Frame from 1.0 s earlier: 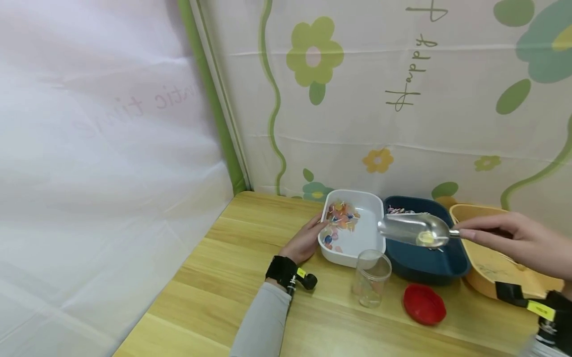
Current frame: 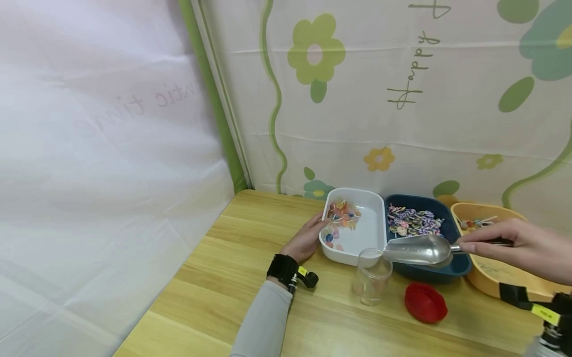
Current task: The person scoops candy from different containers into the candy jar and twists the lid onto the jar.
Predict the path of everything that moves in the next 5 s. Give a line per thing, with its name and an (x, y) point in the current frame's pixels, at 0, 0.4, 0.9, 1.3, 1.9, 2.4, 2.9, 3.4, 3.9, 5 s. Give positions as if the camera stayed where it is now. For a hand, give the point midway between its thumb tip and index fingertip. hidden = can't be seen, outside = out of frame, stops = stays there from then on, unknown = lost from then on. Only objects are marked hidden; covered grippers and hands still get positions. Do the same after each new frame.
metal scoop: (422, 250) (393, 231) (371, 232) (364, 232) (346, 234) (346, 231) (348, 230) (358, 221) (376, 206) (411, 232)
blue lollipop: (329, 238) (329, 238) (329, 238) (329, 238) (329, 238) (327, 232) (329, 229) (336, 219) (352, 201) (419, 239)
right hand: (465, 249) (431, 232) (398, 233) (385, 233) (367, 238) (368, 235) (374, 235) (386, 228) (409, 217) (457, 236)

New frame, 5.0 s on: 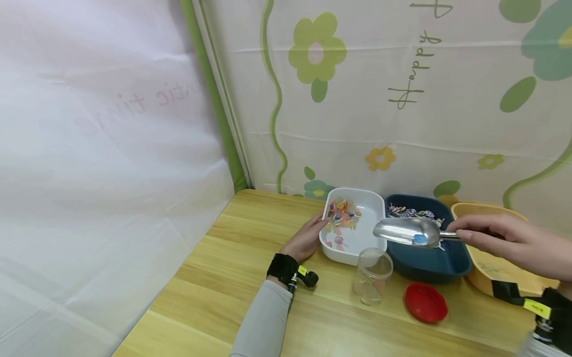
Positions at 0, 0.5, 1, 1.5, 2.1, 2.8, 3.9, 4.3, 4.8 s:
metal scoop: (412, 232) (419, 255) (419, 253) (396, 230) (371, 231) (350, 240) (349, 235) (354, 224) (370, 212)
blue lollipop: (419, 239) (421, 261) hidden hidden hidden hidden hidden hidden hidden
pink lollipop: hidden hidden hidden (339, 240) (339, 240) (330, 240) (328, 236) (333, 224) (345, 208)
right hand: (458, 236) (465, 253) (463, 251) (433, 231) (393, 232) (375, 244) (378, 237) (384, 230) (408, 218)

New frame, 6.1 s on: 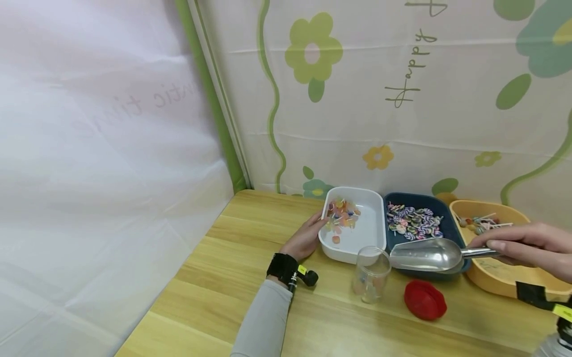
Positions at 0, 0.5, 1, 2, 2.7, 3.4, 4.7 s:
metal scoop: (430, 256) (404, 226) (373, 230) (345, 235) (347, 228) (354, 216) (422, 232)
orange lollipop: (336, 239) (336, 239) (336, 239) (326, 237) (325, 228) (336, 216) (429, 239)
right hand: (488, 246) (453, 224) (402, 226) (370, 236) (376, 233) (383, 225) (466, 230)

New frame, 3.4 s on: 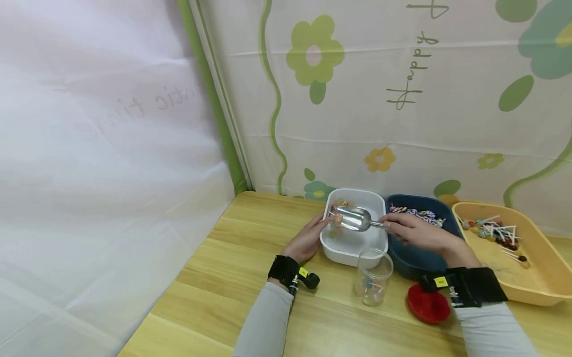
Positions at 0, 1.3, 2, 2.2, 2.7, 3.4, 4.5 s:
metal scoop: (356, 218) (424, 235) (423, 255) (419, 246) (385, 215) (373, 233) (346, 232)
orange lollipop: (338, 218) (432, 242) hidden hidden hidden hidden hidden
right hand: (385, 228) (470, 233) (464, 248) (460, 241) (420, 219) (392, 228) (371, 233)

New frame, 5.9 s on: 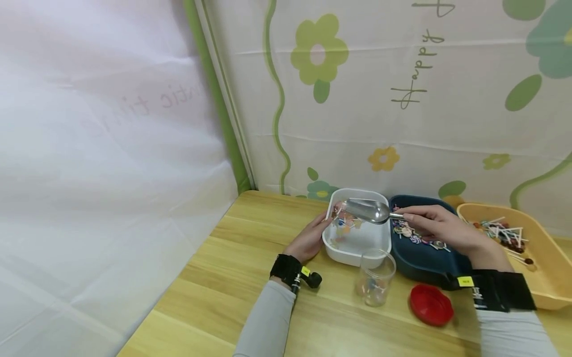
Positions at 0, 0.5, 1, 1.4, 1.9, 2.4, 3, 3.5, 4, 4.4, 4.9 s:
metal scoop: (370, 210) (383, 202) (423, 237) (422, 254) (413, 240) (380, 226) (370, 229) (354, 229) stops
pale pink lollipop: (344, 204) (358, 191) (430, 243) (417, 260) hidden hidden hidden hidden hidden hidden hidden
right hand: (405, 218) (426, 213) (475, 237) (471, 247) (461, 237) (409, 226) (389, 230) (378, 233) (374, 230) (378, 232) (380, 232)

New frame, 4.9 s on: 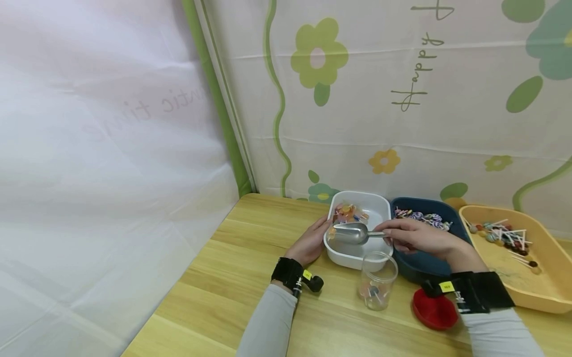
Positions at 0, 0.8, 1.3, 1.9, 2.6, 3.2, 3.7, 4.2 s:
metal scoop: (352, 233) (353, 230) (358, 224) (389, 193) (432, 229) (425, 254) (420, 238) (392, 229)
orange and yellow lollipops: (332, 233) (333, 229) (338, 223) (392, 199) (439, 236) (395, 260) hidden hidden
right hand: (382, 234) (385, 233) (389, 227) (433, 206) (491, 224) (476, 241) (474, 230) (429, 226)

